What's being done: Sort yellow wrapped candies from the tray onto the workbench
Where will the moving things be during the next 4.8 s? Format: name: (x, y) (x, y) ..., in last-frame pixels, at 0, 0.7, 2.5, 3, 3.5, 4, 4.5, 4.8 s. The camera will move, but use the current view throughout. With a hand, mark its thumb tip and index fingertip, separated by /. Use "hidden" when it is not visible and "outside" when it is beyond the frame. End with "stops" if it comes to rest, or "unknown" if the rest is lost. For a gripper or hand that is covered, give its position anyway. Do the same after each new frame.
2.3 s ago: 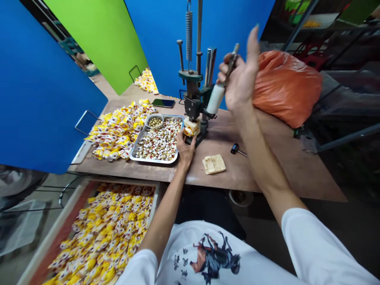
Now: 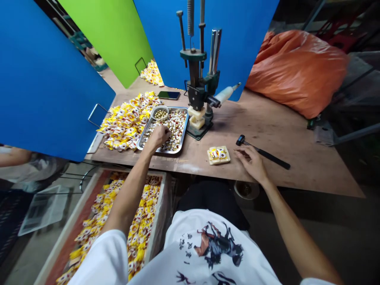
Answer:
yellow and white toy figure: (218, 153) (219, 153) (219, 153) (219, 153) (221, 155) (213, 176) (136, 204) (122, 214)
small black mallet: (263, 153) (263, 153) (250, 144) (259, 147) (261, 153) stops
left hand: (171, 134)/(170, 137) (212, 144)/(210, 143) (213, 149)/(205, 147) (217, 153)/(213, 149) (217, 158)/(216, 153) (212, 195)/(205, 176) (142, 199)/(134, 209) (129, 207)/(120, 218)
right hand: (237, 152)/(234, 150) (216, 145)/(214, 147) (244, 144)/(238, 133) (252, 144)/(245, 133) (226, 165)/(225, 145) (211, 186)/(208, 170) (225, 174)/(222, 164) (239, 163)/(239, 154)

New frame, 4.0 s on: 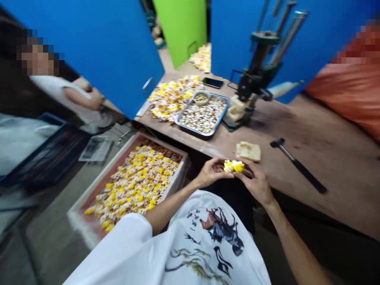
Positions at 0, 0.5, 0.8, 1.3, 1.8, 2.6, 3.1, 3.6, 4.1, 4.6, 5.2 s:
yellow and white toy figure: (234, 166) (157, 168) (145, 171) (153, 147) (161, 114) hidden hidden hidden hidden hidden hidden
handful of yellow and white toys: hidden hidden hidden hidden hidden hidden hidden hidden (169, 111) (171, 108) (177, 108)
left hand: (231, 179)/(227, 162) (163, 166)/(156, 170) (151, 168)/(144, 173) (159, 148)/(150, 148) (171, 116)/(158, 109) (171, 115)/(159, 110) (181, 121)/(174, 117) (195, 124)/(181, 117) (175, 123)/(151, 108) (176, 119)/(160, 99) (179, 116)/(167, 96)
right hand: (232, 172)/(233, 158) (249, 167)/(248, 157) (266, 163)/(268, 154) (279, 161)/(279, 158) (263, 161)/(271, 153) (228, 114)/(237, 109) (238, 120)/(242, 117) (250, 133)/(256, 134) (182, 118)/(178, 95) (179, 112)/(175, 100) (176, 104)/(174, 100)

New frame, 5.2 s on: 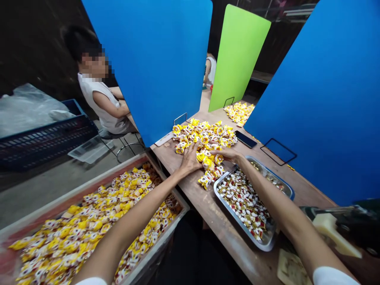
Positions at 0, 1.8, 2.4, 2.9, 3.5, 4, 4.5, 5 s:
handful of yellow and white toys: (208, 158) (135, 237) hidden hidden hidden hidden hidden hidden
handful of yellow and white toys: hidden hidden (203, 157) (199, 150) (204, 149) (203, 155) (202, 154) (199, 150)
left hand: (204, 164)/(201, 140) (136, 244)/(129, 226) (199, 164)/(199, 142) (192, 159)/(194, 141) (198, 162)/(199, 134) (199, 168)/(201, 140) (200, 165)/(200, 140) (203, 158)/(197, 142)

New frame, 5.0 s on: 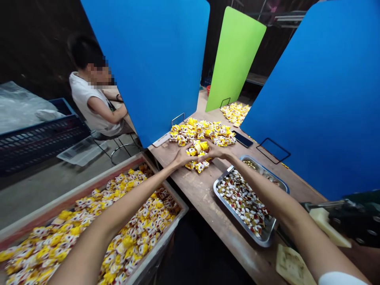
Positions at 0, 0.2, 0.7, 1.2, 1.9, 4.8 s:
handful of yellow and white toys: (198, 150) (188, 149) outside outside hidden hidden
handful of yellow and white toys: hidden hidden hidden hidden (198, 130) (107, 194)
left hand: (202, 158)/(196, 142) (192, 160)/(183, 142) outside/(58, 267) outside (196, 147)/(187, 124) (111, 195)/(95, 190)
right hand: (200, 161)/(198, 138) (191, 163)/(188, 135) outside outside/(42, 278) (207, 141)/(207, 125) (114, 194)/(120, 179)

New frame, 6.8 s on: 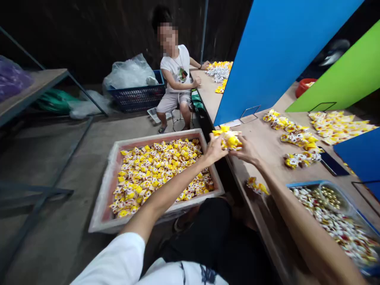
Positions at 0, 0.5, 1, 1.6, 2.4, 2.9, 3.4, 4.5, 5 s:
handful of yellow and white toys: (229, 139) (191, 149) (201, 171) hidden hidden hidden hidden hidden hidden
yellow and white toy figure: (256, 186) (233, 171) hidden hidden hidden hidden hidden hidden hidden
handful of yellow and white toys: hidden hidden hidden hidden hidden (291, 145) (282, 138) (274, 142) (267, 149)
left hand: (226, 152)/(225, 135) (192, 152)/(187, 143) (197, 171)/(195, 163) (210, 177)/(206, 171) (205, 172)/(202, 164) (293, 129)/(289, 114) (285, 133)/(282, 127) (267, 151)/(275, 132) (261, 161)/(269, 138)
right hand: (228, 152)/(229, 138) (194, 153)/(194, 149) (199, 164)/(200, 163) (232, 189)/(228, 183) (298, 151)/(320, 145) (278, 162)/(285, 150) (280, 148)/(295, 135) (276, 149)/(280, 135) (274, 161)/(276, 142)

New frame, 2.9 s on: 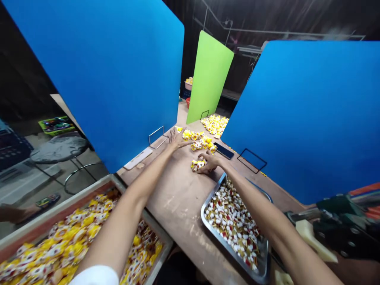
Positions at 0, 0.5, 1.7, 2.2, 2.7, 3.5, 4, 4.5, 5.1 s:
handful of yellow and white toys: (199, 152) (193, 147) (188, 154) (185, 165) (178, 170) outside hidden hidden hidden
left hand: (193, 140)/(185, 129) (192, 143)/(188, 139) (186, 168)/(184, 146) (184, 184)/(181, 156) (178, 188)/(174, 156) outside unknown
right hand: (197, 174)/(198, 158) (193, 160)/(198, 142) (190, 164)/(189, 147) (192, 178)/(188, 156) (180, 185)/(176, 162) outside (61, 214)/(66, 206) (202, 146)/(205, 131) (195, 142)/(195, 137)

